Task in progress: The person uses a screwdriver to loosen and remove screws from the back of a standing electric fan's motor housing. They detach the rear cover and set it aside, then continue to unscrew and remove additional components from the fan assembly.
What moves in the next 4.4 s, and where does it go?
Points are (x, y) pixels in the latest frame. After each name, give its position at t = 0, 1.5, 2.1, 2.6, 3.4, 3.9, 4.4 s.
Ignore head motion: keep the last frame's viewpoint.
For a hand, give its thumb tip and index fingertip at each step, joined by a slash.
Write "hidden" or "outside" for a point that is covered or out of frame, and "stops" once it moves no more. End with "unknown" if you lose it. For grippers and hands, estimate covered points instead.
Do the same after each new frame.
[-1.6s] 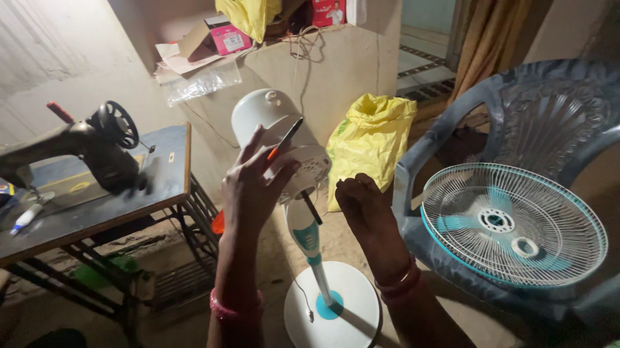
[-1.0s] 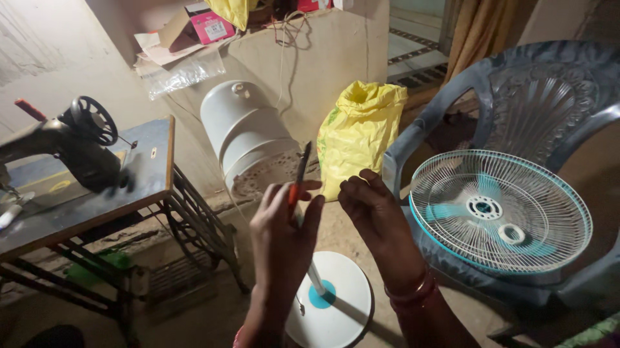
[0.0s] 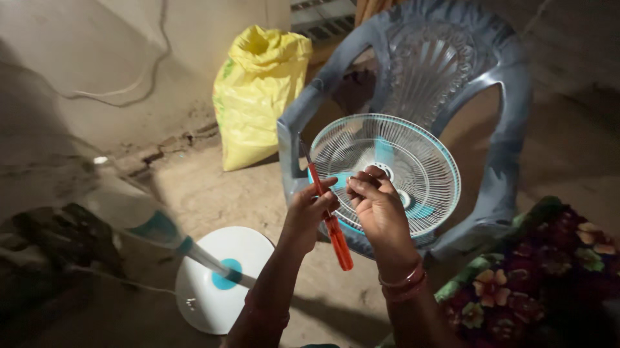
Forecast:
red-handled screwdriver: (326, 206) (340, 216) (341, 215) (341, 213) (307, 206) (281, 236) (251, 268)
left hand: (331, 194)/(335, 181) (339, 203)/(341, 199) (338, 201)/(341, 199) (336, 199)/(341, 196) (286, 184)/(298, 174) (115, 223)/(124, 199) (38, 227)/(32, 192)
right hand: (358, 183)/(370, 172) (372, 201)/(373, 192) (373, 198)/(375, 191) (370, 196)/(373, 190) (322, 222)/(317, 218) (306, 265)/(299, 252) (286, 300)/(274, 284)

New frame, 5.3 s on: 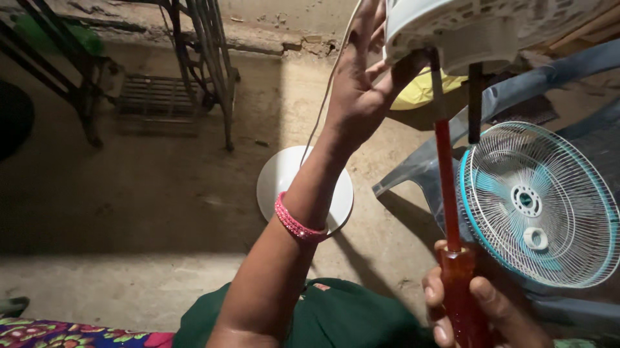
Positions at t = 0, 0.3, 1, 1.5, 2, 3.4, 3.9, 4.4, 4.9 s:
red-handled screwdriver: (451, 224) (454, 219) (452, 222) (474, 223) (603, 54) (609, 23) (577, 30) (551, 58) (529, 97)
left hand: (419, 65)/(376, 0) (411, 59)/(380, 10) (433, 52)/(411, 0) (439, 36)/outside (443, 13)/outside (434, 15)/outside (405, 26)/outside (409, 44)/(377, 10) (400, 48)/(379, 16)
right hand: (480, 280)/(445, 250) (479, 278)/(446, 248) (477, 284)/(451, 253) (479, 289)/(450, 265) (545, 49)/(584, 33) (522, 62)/(609, 3) (497, 58)/(559, 16) (477, 63)/(575, 5) (513, 103)/(513, 86)

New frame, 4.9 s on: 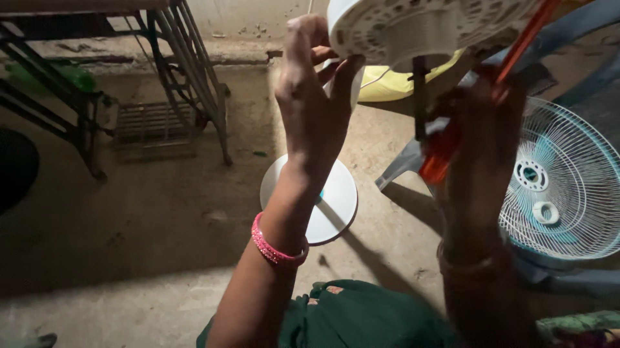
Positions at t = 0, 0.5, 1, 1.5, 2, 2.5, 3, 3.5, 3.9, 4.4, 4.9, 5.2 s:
red-handled screwdriver: (494, 85) (378, 211) (372, 196) (370, 193) (377, 194) (381, 195) (387, 182) (381, 190) (381, 202) (384, 203) stops
left hand: (358, 55)/(330, 28) (346, 37)/outside (347, 38)/outside (343, 35)/outside (341, 42)/(348, 4) (337, 41)/(351, 4) (366, 103)/(357, 71) (387, 115)/(383, 91) (380, 109)/(389, 94) (386, 118)/(385, 86) (376, 114)/(387, 87) (395, 124)/(395, 85)
right hand: (478, 94)/(478, 75) (391, 240)/(359, 222) (386, 231)/(350, 216) (382, 230)/(348, 214) (404, 218)/(350, 214) (387, 226)/(361, 211) (377, 226)/(370, 206) (393, 230)/(365, 205) (410, 243)/(355, 233) (395, 257)/(369, 235) (411, 250)/(374, 237) (405, 257)/(384, 227)

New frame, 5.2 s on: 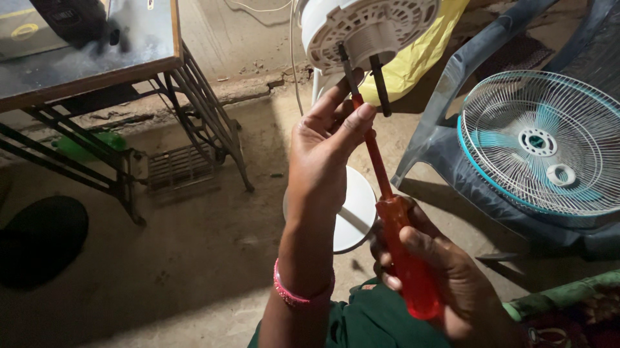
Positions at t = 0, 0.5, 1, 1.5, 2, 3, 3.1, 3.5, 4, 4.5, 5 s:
red-handled screwdriver: (383, 184) (379, 183) (375, 183) (380, 190) (383, 188) (382, 182) (382, 184) (384, 186) (379, 180) (374, 178) (367, 162)
left hand: (368, 110)/(365, 76) (356, 108)/(347, 71) (373, 115)/(350, 70) (362, 112)/(354, 74) (362, 109)/(366, 77) (369, 112)/(354, 65) (367, 112)/(356, 64) (376, 115)/(355, 65) (353, 103)/(344, 69) (351, 103)/(352, 74) (343, 89)/(349, 63)
right hand: (410, 229)/(388, 208) (418, 218)/(379, 215) (400, 234)/(379, 205) (416, 217)/(368, 216) (419, 225)/(388, 196) (410, 216)/(383, 191) (404, 220)/(380, 182) (400, 217)/(386, 176) (412, 191)/(372, 188) (390, 169)/(360, 156) (385, 155)/(360, 131)

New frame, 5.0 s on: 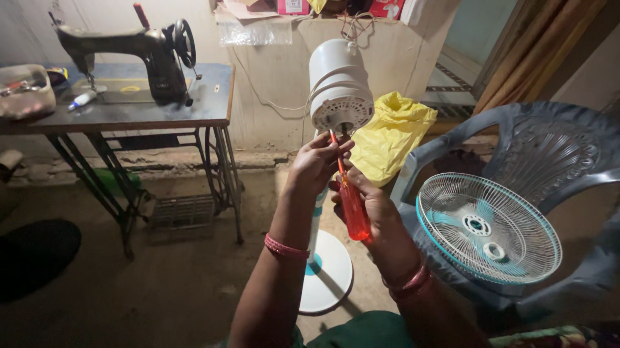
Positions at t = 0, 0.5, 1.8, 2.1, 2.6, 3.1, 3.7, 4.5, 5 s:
left hand: (337, 144)/(342, 133) (341, 143)/(329, 128) (334, 143)/(334, 134) (341, 143)/(339, 134) (335, 144)/(338, 135) (336, 144)/(334, 131) (340, 144)/(334, 130) (337, 145)/(332, 130) (340, 143)/(337, 133)
right hand: (353, 174)/(343, 164) (339, 180)/(341, 157) (348, 172)/(335, 168) (341, 174)/(335, 172) (347, 175)/(334, 172) (353, 170)/(337, 170) (353, 167)/(341, 171) (354, 170)/(337, 178) (347, 167)/(333, 175)

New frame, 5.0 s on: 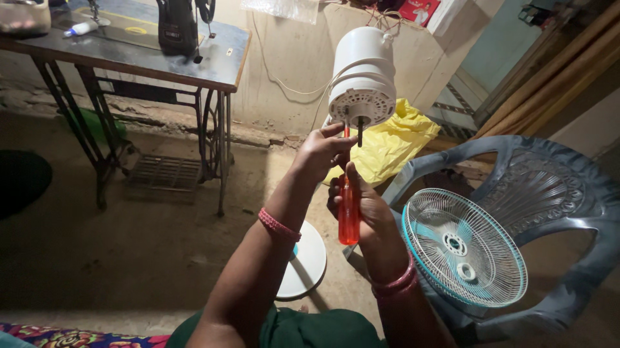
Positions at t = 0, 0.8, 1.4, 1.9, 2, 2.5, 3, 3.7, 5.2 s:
left hand: (353, 138)/(351, 127) (347, 124)/(350, 123) (333, 114)/(341, 116) (337, 110)/(342, 113) (339, 109)/(342, 114) (339, 110)/(344, 113) (344, 111)/(343, 115) (334, 114)/(342, 116) (336, 115)/(342, 115)
right hand: (357, 163)/(341, 168) (357, 166)/(349, 159) (366, 163)/(349, 159) (358, 164)/(348, 158) (357, 163)/(348, 157) (357, 167)/(340, 158) (358, 172)/(343, 160) (356, 172)/(341, 163) (353, 174)/(343, 170)

